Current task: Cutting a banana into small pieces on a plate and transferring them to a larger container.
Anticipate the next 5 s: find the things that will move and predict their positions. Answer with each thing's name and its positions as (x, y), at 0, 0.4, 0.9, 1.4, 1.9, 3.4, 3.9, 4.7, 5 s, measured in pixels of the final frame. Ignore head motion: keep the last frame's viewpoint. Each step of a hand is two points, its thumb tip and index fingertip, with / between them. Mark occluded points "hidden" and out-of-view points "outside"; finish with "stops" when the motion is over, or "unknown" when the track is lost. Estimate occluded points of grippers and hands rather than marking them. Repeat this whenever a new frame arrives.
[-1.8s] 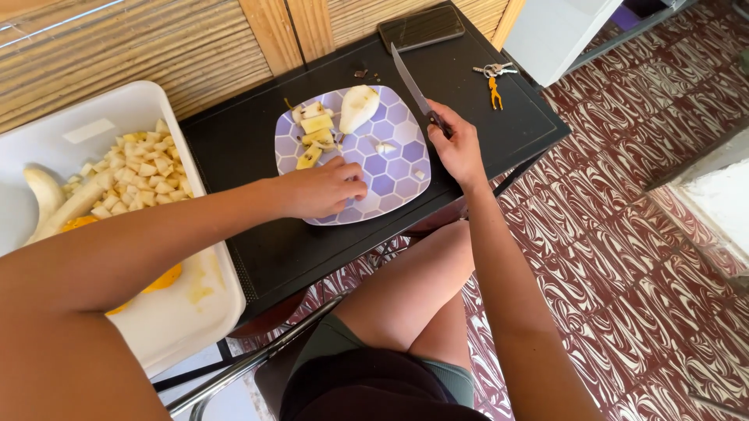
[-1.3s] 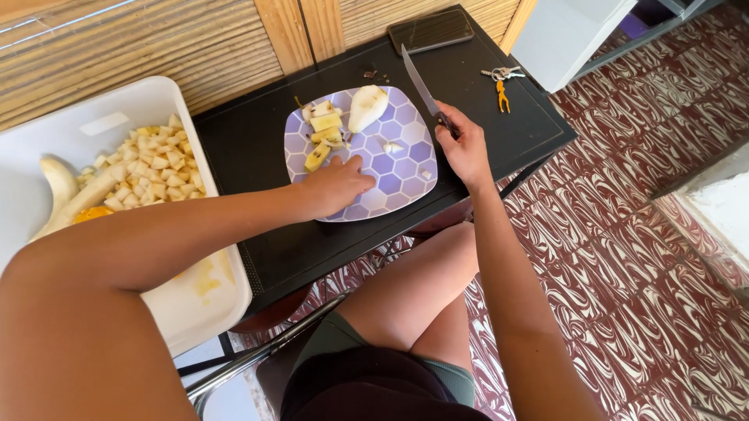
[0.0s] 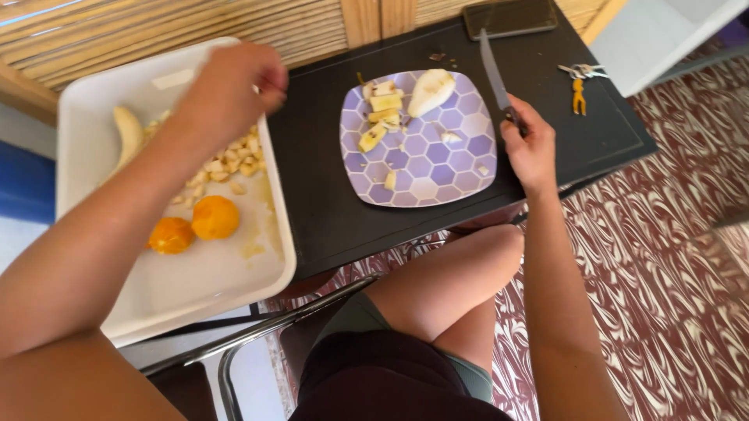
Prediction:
small pear chunk: (451, 138) (451, 138) (451, 138) (451, 138) (451, 138) (415, 181) (359, 146) (238, 70) hidden
left hand: (273, 94)/(277, 92) (393, 183)/(409, 155) (399, 179)/(404, 172) (409, 151)/(407, 142) (202, 81)/(197, 71) (405, 186)/(417, 179) (419, 211)/(425, 204) (228, 69)/(236, 63) (236, 61)/(250, 60)

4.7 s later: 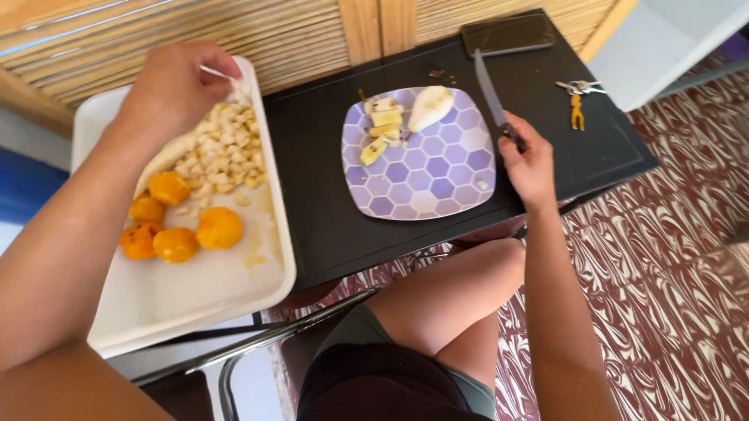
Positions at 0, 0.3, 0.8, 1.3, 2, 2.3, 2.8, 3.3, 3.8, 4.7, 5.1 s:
kitchen knife with dark handle: (496, 109) (499, 110) (507, 107) (507, 105) (500, 110) (505, 107) (505, 138) (504, 179) (493, 173) (465, 170) (459, 171)
peeled pear piece: (429, 108) (429, 108) (429, 108) (429, 108) (429, 108) (442, 107) (447, 140) (437, 146) (444, 172) (449, 159) (451, 157)
left hand: (228, 86)/(237, 81) (236, 79)/(249, 78) (482, 199)/(488, 189) (475, 200)/(478, 198) (356, 109)/(363, 87) (437, 119)/(453, 87) (453, 156)/(452, 123) (420, 163)/(447, 138) (423, 168)/(441, 174) (433, 161)/(440, 157) (440, 171)/(448, 158)
right hand: (507, 140)/(501, 114) (507, 141)/(502, 115) (510, 138)/(510, 109) (510, 137)/(512, 107) (518, 134)/(503, 116) (516, 134)/(509, 113) (509, 169)/(510, 137) (519, 214)/(515, 184) (510, 207)/(502, 179) (476, 202)/(470, 173) (467, 197)/(460, 172)

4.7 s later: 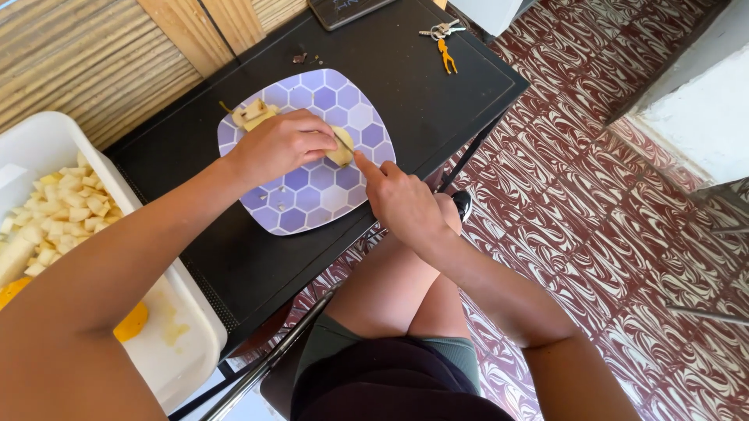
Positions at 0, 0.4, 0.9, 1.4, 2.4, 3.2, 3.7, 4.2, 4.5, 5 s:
kitchen knife with dark handle: (356, 154) (352, 156) (369, 172) (401, 179) (336, 188) (330, 178) (333, 175) (340, 183) (369, 188) (331, 183)
peeled pear piece: (338, 146) (338, 145) (337, 134) (342, 136) (297, 186) (311, 181) (312, 179) stops
left hand: (323, 154)/(328, 149) (333, 163)/(335, 147) (329, 155)/(331, 146) (335, 143)/(339, 130) (279, 191)/(282, 172) (298, 195)/(313, 174) (301, 193)/(316, 172) (313, 198)/(325, 174) stops
right hand: (378, 182)/(361, 155) (370, 179)/(353, 156) (396, 200)/(378, 178) (424, 205)/(408, 184) (369, 207)/(355, 193) (367, 193)/(345, 181) (369, 193)/(347, 179) (374, 197)/(355, 185) (409, 196)/(386, 189) (362, 200)/(341, 185)

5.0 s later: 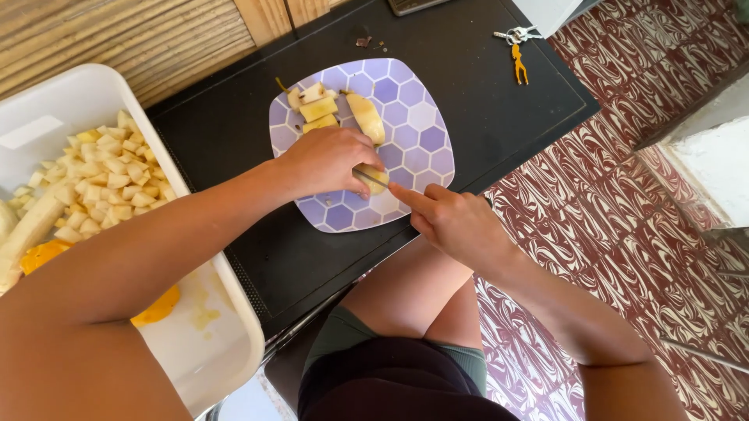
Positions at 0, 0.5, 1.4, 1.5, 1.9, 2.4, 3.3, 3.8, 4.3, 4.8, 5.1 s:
kitchen knife with dark handle: (389, 186) (413, 205) (377, 192) (380, 193) (425, 213) (417, 191) (395, 200) (391, 201) (402, 207) (377, 201) (461, 174)
left hand: (364, 201)/(377, 171) (363, 198)/(379, 172) (359, 195)/(374, 174) (358, 194)/(376, 172) (340, 190)/(374, 168) (352, 202)/(354, 172) (379, 196)/(355, 171) (369, 202)/(337, 175) (367, 200)/(335, 174) (365, 196)/(336, 176) (368, 202)/(378, 157)
right hand: (420, 210)/(398, 190) (451, 224)/(428, 208) (409, 218)/(384, 197) (413, 219)/(388, 198) (471, 237)/(446, 218) (444, 223)/(426, 200) (418, 240)/(400, 205) (422, 241)/(399, 206) (437, 251)/(414, 216) (404, 245)/(386, 206) (502, 218)/(475, 176)

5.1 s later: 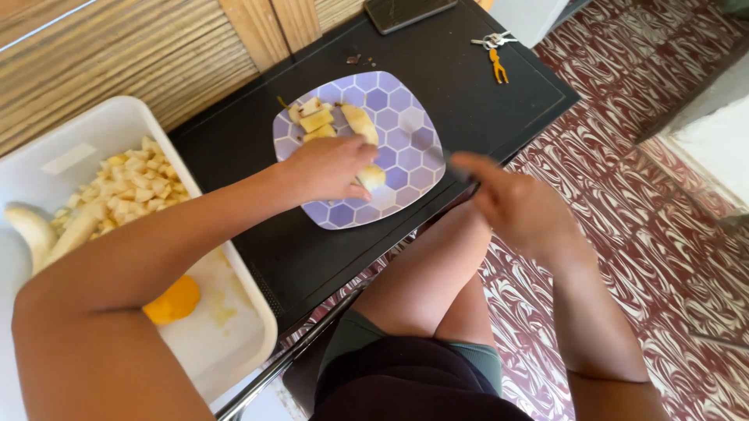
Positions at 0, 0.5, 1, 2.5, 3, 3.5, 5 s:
kitchen knife with dark handle: (445, 160) (412, 63) (432, 65) (429, 64) (425, 63) (423, 62) (418, 160)
handful of diced pear: hidden hidden (381, 181) (377, 171) stops
left hand: (366, 198)/(372, 156) (358, 199)/(380, 181) (371, 177)/(375, 173) (339, 168)/(339, 163) (360, 173)/(374, 166) (371, 173)/(372, 148) (353, 161)/(359, 156)
right hand: (486, 196)/(459, 161) (437, 91)/(416, 57) (446, 92)/(436, 56) (445, 93)/(434, 55) (445, 93)/(429, 54) (443, 95)/(427, 56) (456, 179)/(427, 160)

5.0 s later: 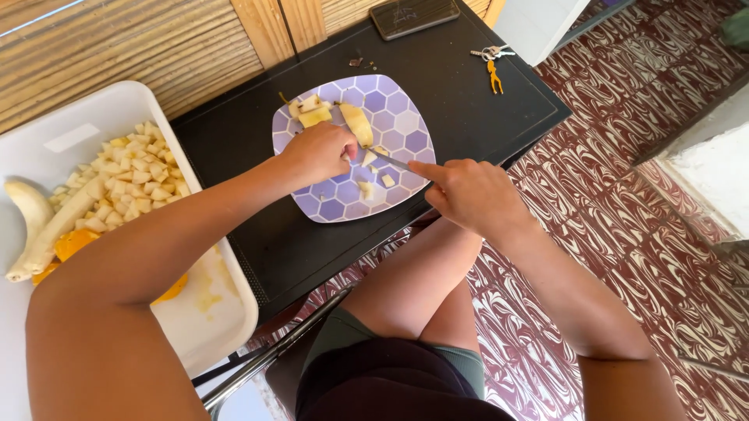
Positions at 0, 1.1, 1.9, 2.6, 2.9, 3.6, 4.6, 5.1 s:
kitchen knife with dark handle: (405, 166) (421, 99) (428, 90) (424, 84) (426, 86) stops
handful of diced pear: (371, 171) hidden (369, 177) (144, 117) hidden hidden hidden hidden
small diced pear bits: hidden hidden hidden (367, 185) (367, 185) (367, 185) (352, 195) (358, 187)
left hand: (345, 164)/(351, 160) (375, 194)/(387, 182) (367, 168)/(372, 164) (163, 90)/(151, 86) (86, 123)/(98, 120) (362, 166)/(369, 162) (337, 194)/(352, 198) (345, 197)/(356, 191)
right hand: (439, 186)/(414, 167) (441, 124)/(425, 91) (445, 117)/(431, 84) stops

